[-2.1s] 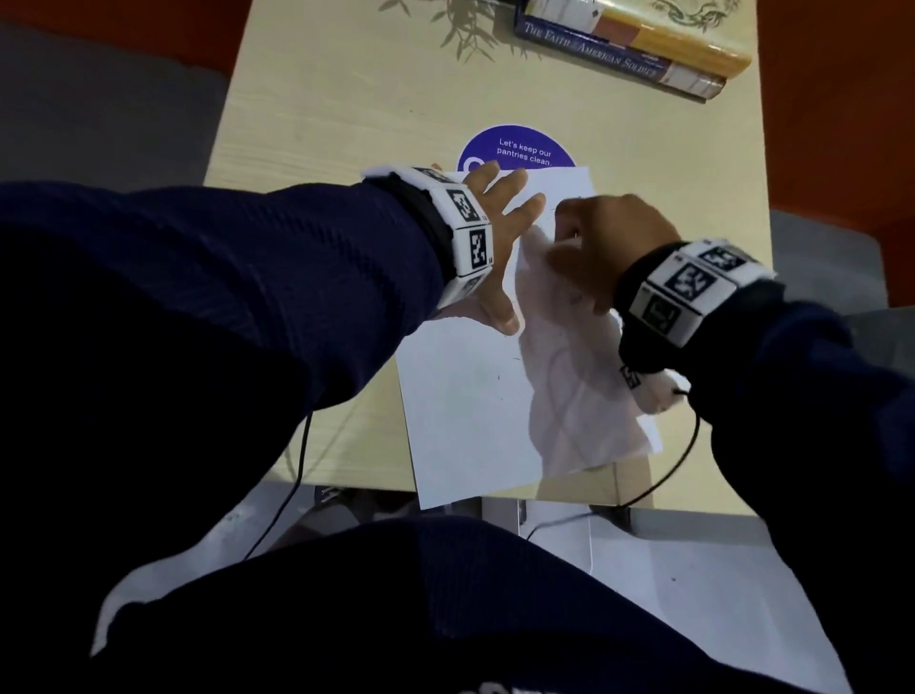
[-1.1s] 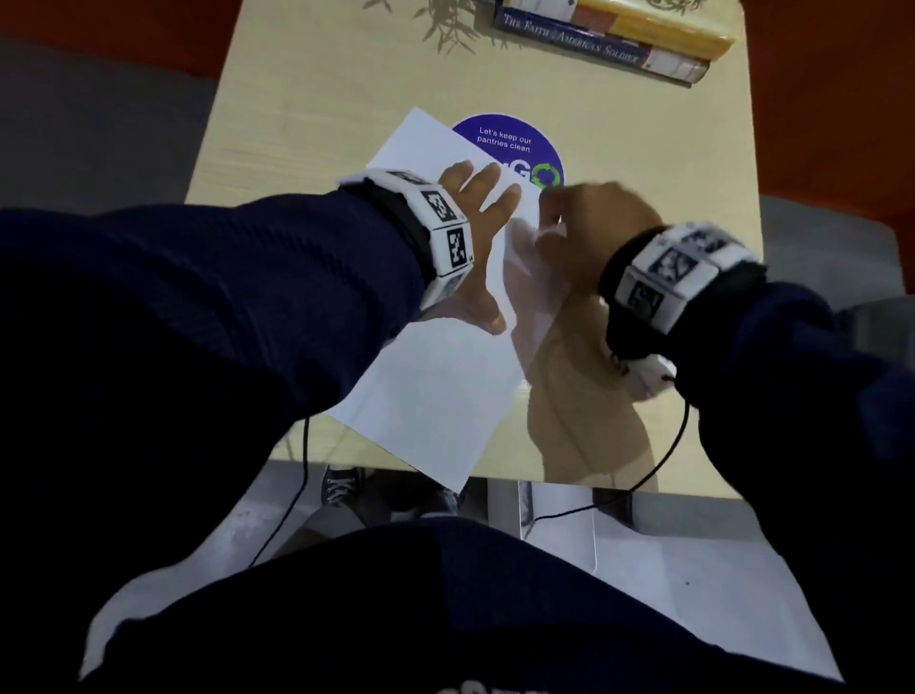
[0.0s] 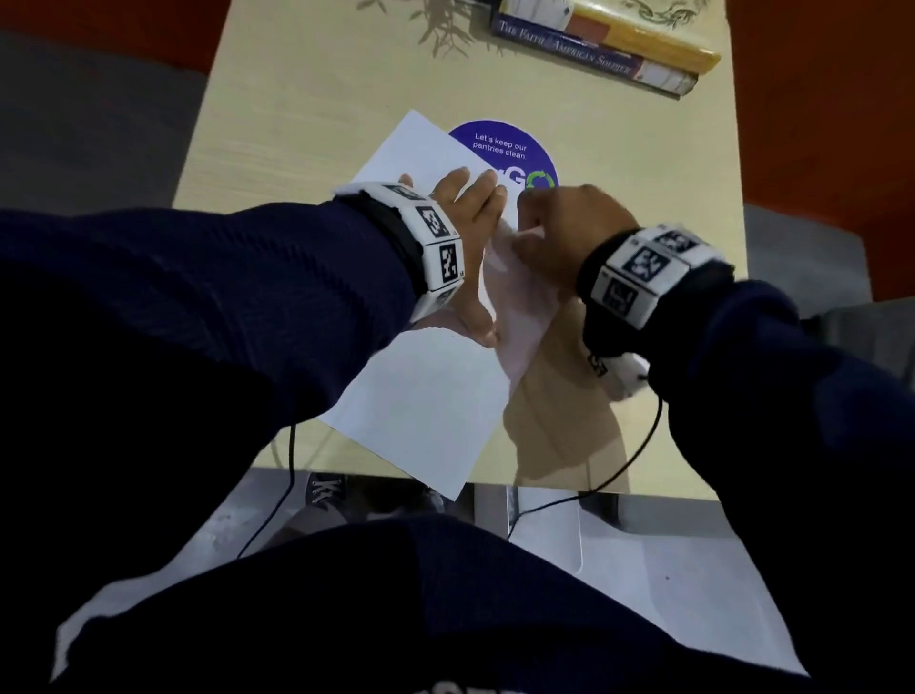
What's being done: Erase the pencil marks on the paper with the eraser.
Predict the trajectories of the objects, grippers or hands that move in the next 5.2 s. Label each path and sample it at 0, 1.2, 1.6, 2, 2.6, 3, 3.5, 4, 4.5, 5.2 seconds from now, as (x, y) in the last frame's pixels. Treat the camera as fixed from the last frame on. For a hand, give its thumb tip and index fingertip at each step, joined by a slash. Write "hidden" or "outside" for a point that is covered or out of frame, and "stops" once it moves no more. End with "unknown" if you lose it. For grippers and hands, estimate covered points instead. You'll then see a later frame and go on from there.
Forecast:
white sheet of paper: (436, 312) (437, 314) (437, 317) (414, 290) (376, 264) stops
white eraser: hidden (552, 230) (549, 252) (546, 275) (529, 262) (518, 253) (521, 259) (525, 265) (524, 232) (514, 257)
left hand: (494, 333)/(498, 187) (493, 336)/(513, 197) (492, 336)/(513, 195) (446, 331)/(500, 201) (475, 340)/(483, 201) (473, 344)/(495, 213) (472, 344)/(495, 210) (475, 346)/(496, 211) (475, 345)/(491, 204) (475, 347)/(482, 201)
right hand: (514, 234)/(517, 242) (540, 239)/(543, 242) (535, 268)/(544, 275) (532, 285)/(537, 281) (481, 296)/(494, 304) (502, 260)/(499, 266) (497, 309)/(504, 312) (515, 276)/(521, 276) (511, 245)/(515, 245) (498, 256)/(508, 263)

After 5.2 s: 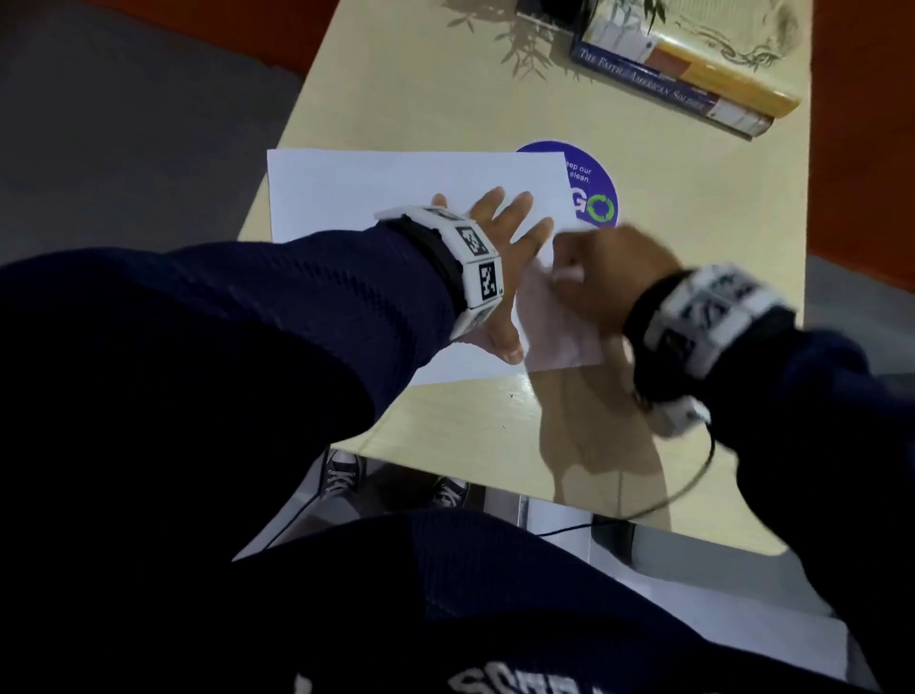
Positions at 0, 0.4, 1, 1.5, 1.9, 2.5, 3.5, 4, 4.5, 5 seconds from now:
white eraser: (568, 273) (574, 285) (582, 302) (573, 314) (580, 274) (582, 255) (577, 230) (570, 253) (553, 277) (582, 205)
left hand: (516, 355)/(542, 216) (517, 353)/(551, 220) (520, 348)/(550, 224) (533, 348)/(556, 226) (532, 347)/(547, 217) (532, 345)/(545, 212) (534, 349)/(537, 210) (536, 345)/(536, 204) (533, 304)/(535, 206) (536, 346)/(533, 203)
right hand: (552, 271)/(561, 279) (564, 289)/(570, 293) (568, 305)/(572, 307) (551, 312)/(567, 319) (564, 284)/(573, 290) (569, 264)/(576, 270) (563, 233)/(572, 243) (556, 262)/(565, 267) (541, 270)/(540, 276) (567, 217)/(571, 220)

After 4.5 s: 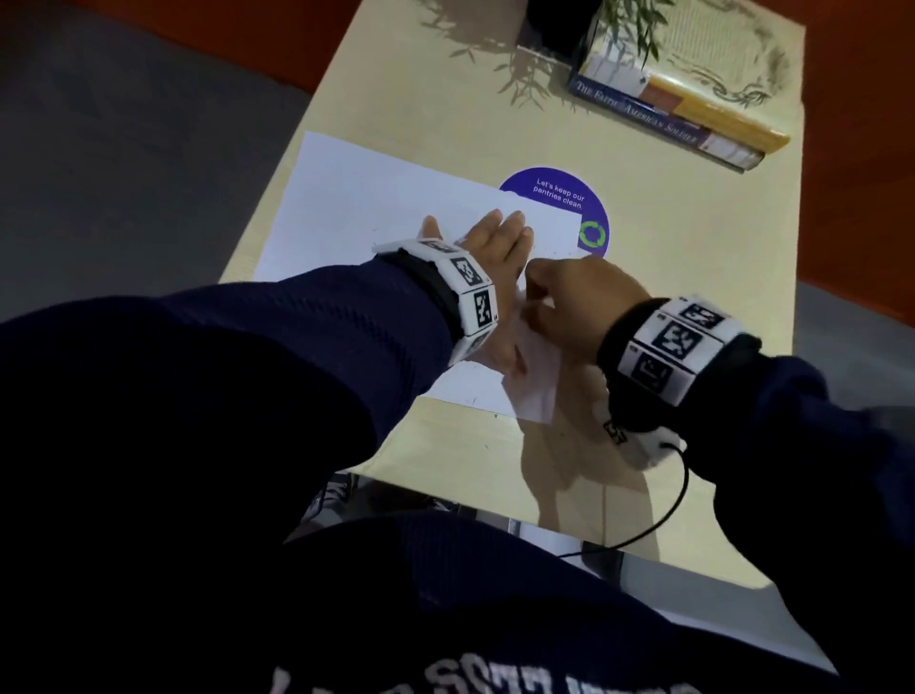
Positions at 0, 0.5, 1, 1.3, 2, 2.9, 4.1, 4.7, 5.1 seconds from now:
white eraser: (542, 301) (572, 232) (573, 244) (573, 255) (560, 238) (542, 270) (538, 289) (544, 291) (549, 247)
left hand: (522, 326)/(527, 230) (524, 368)/(526, 227) (522, 366)/(526, 228) (525, 366)/(525, 227) (528, 370)/(526, 229) (513, 334)/(518, 210) (514, 328)/(507, 202) stops
right hand: (530, 294)/(530, 299) (557, 243)/(561, 246) (560, 254)/(564, 262) (560, 262)/(566, 272) (550, 245)/(554, 252) (534, 272)/(543, 279) (521, 287)/(529, 295) (530, 289)/(542, 296) (540, 252)/(545, 257)

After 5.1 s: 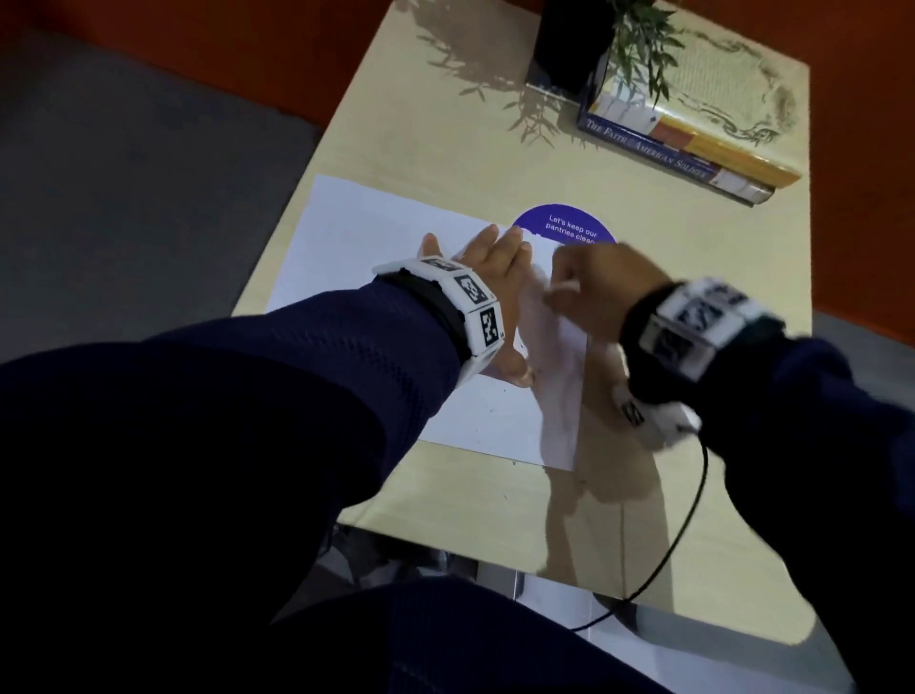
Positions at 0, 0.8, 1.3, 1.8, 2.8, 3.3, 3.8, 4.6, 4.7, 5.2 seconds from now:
white eraser: (565, 286) (546, 309) (545, 287) (545, 254) (531, 259) (551, 254) (543, 314) (538, 313) (536, 331) (537, 317)
left hand: (529, 374)/(522, 243) (528, 362)/(520, 236) (509, 359)/(513, 241) (507, 358)/(505, 237) (511, 361)/(503, 233) (507, 356)/(502, 230) (496, 369)/(507, 252) (509, 357)/(518, 238) (505, 352)/(515, 239) (498, 377)/(508, 259)
right hand: (555, 292)/(560, 297) (533, 302)/(535, 309) (529, 287)/(546, 297) (531, 260)/(542, 271) (522, 259)/(530, 275) (537, 259)/(543, 270) (534, 318)/(540, 326) (521, 312)/(540, 325) (516, 326)/(536, 338) (519, 317)/(536, 332)

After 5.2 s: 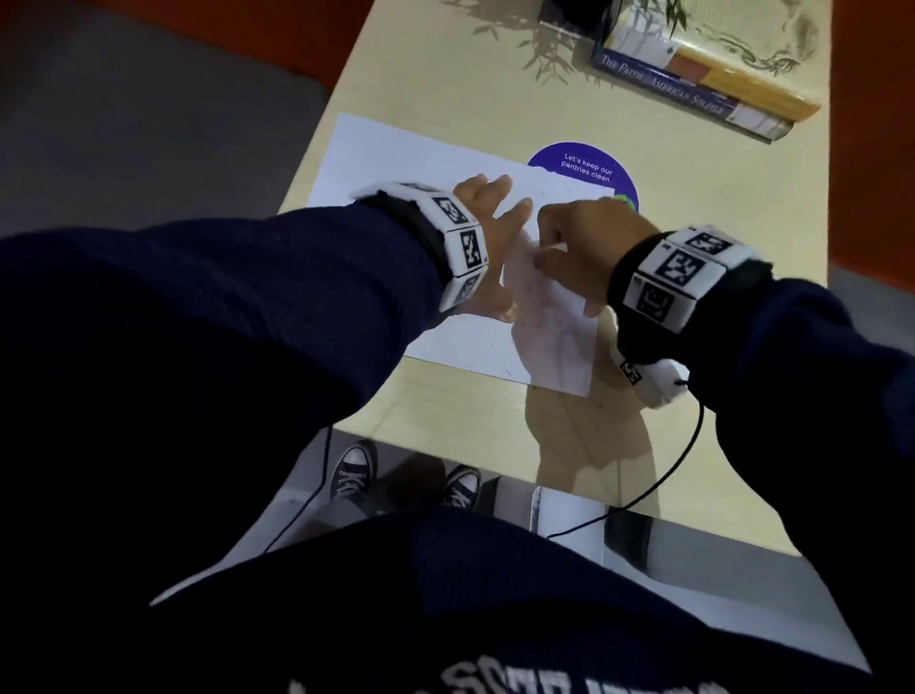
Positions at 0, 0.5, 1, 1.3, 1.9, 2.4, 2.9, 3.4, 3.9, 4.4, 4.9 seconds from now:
white eraser: (555, 248) (551, 231) (536, 266) (537, 264) (564, 209) (519, 228) (520, 209) (522, 208) (524, 206) (526, 205) (523, 222)
left hand: (516, 311)/(524, 196) (511, 309)/(517, 195) (506, 301)/(510, 191) (512, 317)/(510, 195) (502, 277)/(507, 188) (500, 281)/(507, 171) (497, 283)/(508, 178) (498, 288)/(493, 171) (498, 281)/(498, 164) stops
right hand: (537, 249)/(554, 263) (535, 233)/(540, 247) (522, 264)/(524, 269) (524, 267)/(527, 277) (558, 216)/(565, 222) (513, 226)/(517, 238) (514, 206)/(516, 221) (526, 199)/(528, 207) (539, 198)/(541, 207) (514, 208)/(518, 218) (509, 227)/(514, 233)

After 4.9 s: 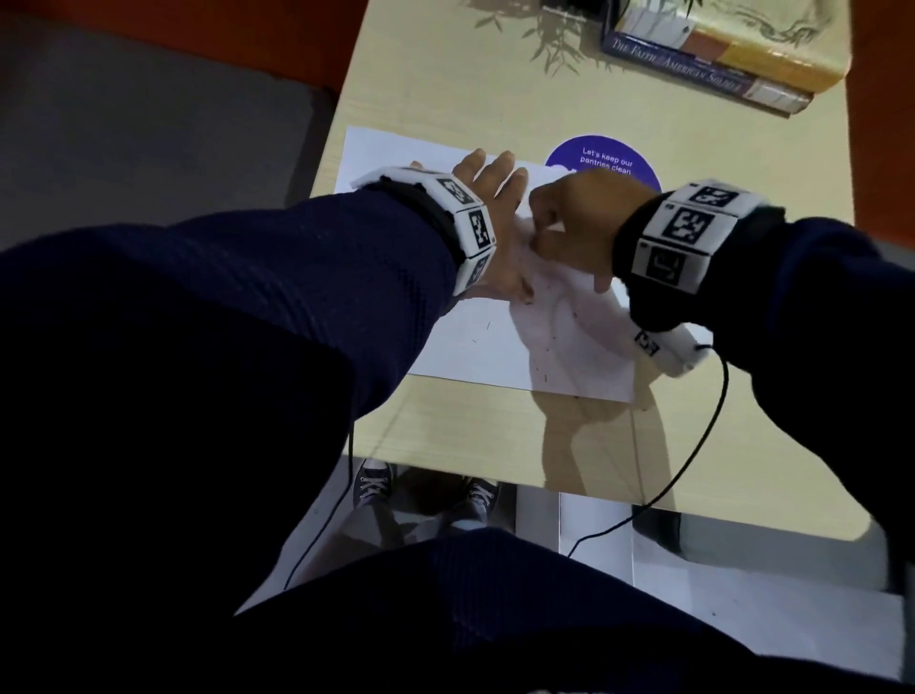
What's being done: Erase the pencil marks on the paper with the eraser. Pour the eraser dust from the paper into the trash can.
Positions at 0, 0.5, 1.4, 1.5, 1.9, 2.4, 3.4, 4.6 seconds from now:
white eraser: (552, 227) (553, 230) (575, 225) (557, 254) (544, 247) (559, 267) (619, 247) (770, 249)
left hand: (530, 289)/(519, 168) (521, 309)/(516, 196) (523, 309)/(526, 198) (520, 308)/(524, 195) (521, 309)/(519, 196) (525, 309)/(521, 191) (524, 314)/(543, 203) (425, 227)/(421, 148)
right hand: (537, 234)/(544, 239) (531, 234)/(543, 243) (555, 233)/(566, 239) (544, 250)/(557, 257) (529, 245)/(529, 255) (544, 266)/(560, 274) (600, 260)/(612, 260) (647, 318)/(639, 239)

